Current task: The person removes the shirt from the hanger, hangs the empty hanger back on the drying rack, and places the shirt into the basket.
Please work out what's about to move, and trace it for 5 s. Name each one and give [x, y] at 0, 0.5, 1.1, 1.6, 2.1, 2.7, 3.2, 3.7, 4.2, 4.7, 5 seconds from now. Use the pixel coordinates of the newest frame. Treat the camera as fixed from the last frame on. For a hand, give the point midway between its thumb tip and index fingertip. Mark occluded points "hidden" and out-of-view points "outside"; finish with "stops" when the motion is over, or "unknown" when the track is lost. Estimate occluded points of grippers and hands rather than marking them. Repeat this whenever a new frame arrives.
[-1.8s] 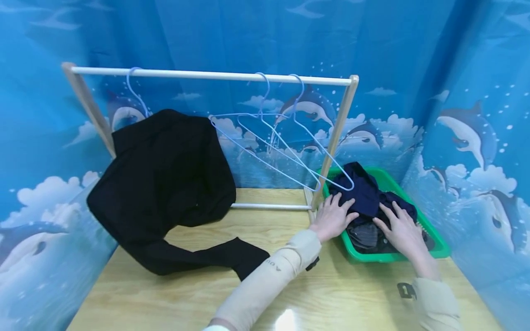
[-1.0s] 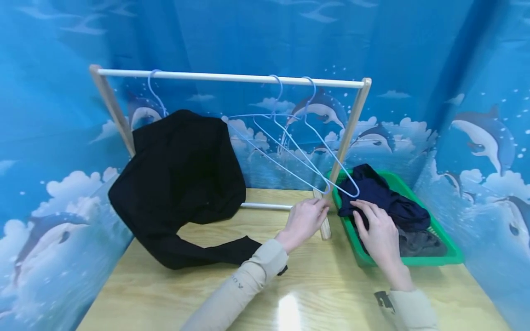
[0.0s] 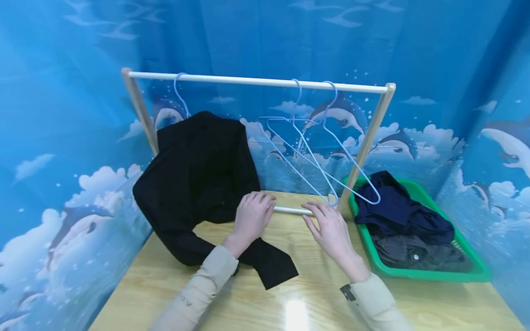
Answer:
black shirt: [197, 178] [197, 178] [199, 181] [202, 183] [211, 193] [224, 210] [228, 220] [234, 216] [244, 209] [257, 220] [267, 232]
light blue wire hanger: [188, 114] [188, 114] [188, 114] [192, 116] [207, 121] [218, 126] [220, 123] [232, 137] [249, 151] [264, 175] [269, 190]
left hand: [274, 201] [226, 171] [156, 160] [162, 168] [190, 174] [212, 184] [224, 183] [220, 181] [194, 159] [208, 154] [226, 164]
right hand: [303, 212] [284, 205] [264, 194] [240, 172] [214, 153] [211, 158] [219, 150] [237, 154] [267, 173] [292, 199] [302, 215]

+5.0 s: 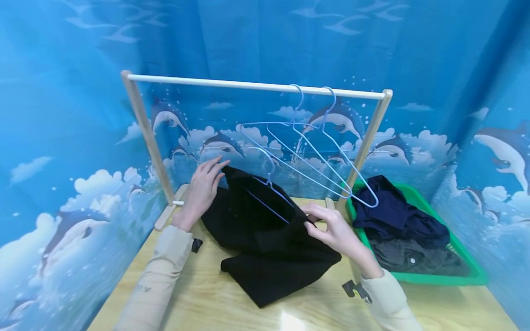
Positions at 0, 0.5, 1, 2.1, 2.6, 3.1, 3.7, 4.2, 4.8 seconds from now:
black shirt: [267, 235] [285, 242] [285, 244] [289, 244] [287, 243] [286, 247] [282, 247] [285, 245] [280, 243]
light blue wire hanger: [268, 193] [286, 202] [280, 198] [289, 199] [290, 199] [279, 206] [264, 210] [248, 202] [255, 200]
left hand: [225, 167] [233, 182] [225, 191] [217, 199] [222, 194] [236, 198] [239, 199] [220, 194] [227, 193]
right hand: [302, 219] [328, 215] [335, 206] [344, 206] [340, 206] [329, 213] [319, 218] [343, 209] [334, 210]

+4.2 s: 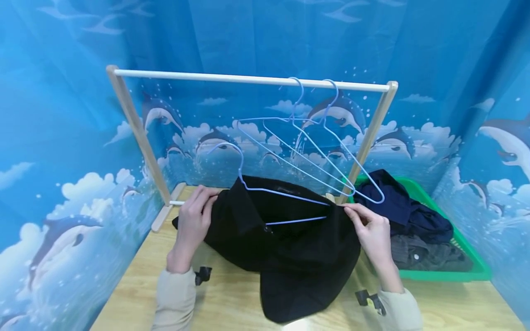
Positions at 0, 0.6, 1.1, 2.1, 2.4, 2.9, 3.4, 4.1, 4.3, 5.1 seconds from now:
black shirt: [287, 246] [282, 245] [284, 247] [275, 253] [278, 254] [277, 254] [275, 252] [273, 253] [273, 251] [278, 257]
light blue wire hanger: [247, 202] [254, 201] [256, 205] [268, 214] [277, 219] [279, 219] [292, 212] [307, 205] [313, 202] [312, 195]
left hand: [217, 196] [224, 194] [225, 196] [238, 200] [248, 205] [249, 204] [241, 202] [226, 199] [219, 197] [247, 208]
right hand: [345, 208] [336, 209] [343, 208] [323, 219] [322, 222] [326, 220] [342, 213] [358, 210] [367, 209] [363, 207]

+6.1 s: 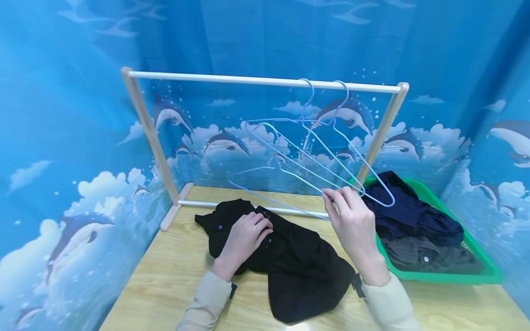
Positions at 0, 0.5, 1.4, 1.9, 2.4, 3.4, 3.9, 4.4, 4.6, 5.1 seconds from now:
light blue wire hanger: [280, 182] [269, 163] [267, 145] [258, 142] stops
left hand: [271, 229] [271, 230] [272, 232] [271, 232] [263, 218] [235, 212] [217, 218] [225, 228] [226, 223] [272, 217]
right hand: [322, 194] [312, 172] [295, 153] [293, 163] [286, 206] [268, 237] [323, 241] [338, 274] [338, 276] [332, 275]

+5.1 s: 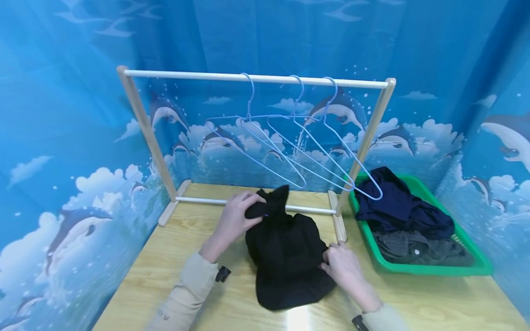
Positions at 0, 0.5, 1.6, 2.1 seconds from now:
black shirt: [288, 252] [293, 257] [292, 260] [292, 263]
left hand: [265, 212] [296, 272] [284, 252] [283, 252]
right hand: [324, 268] [326, 249] [302, 262] [302, 258]

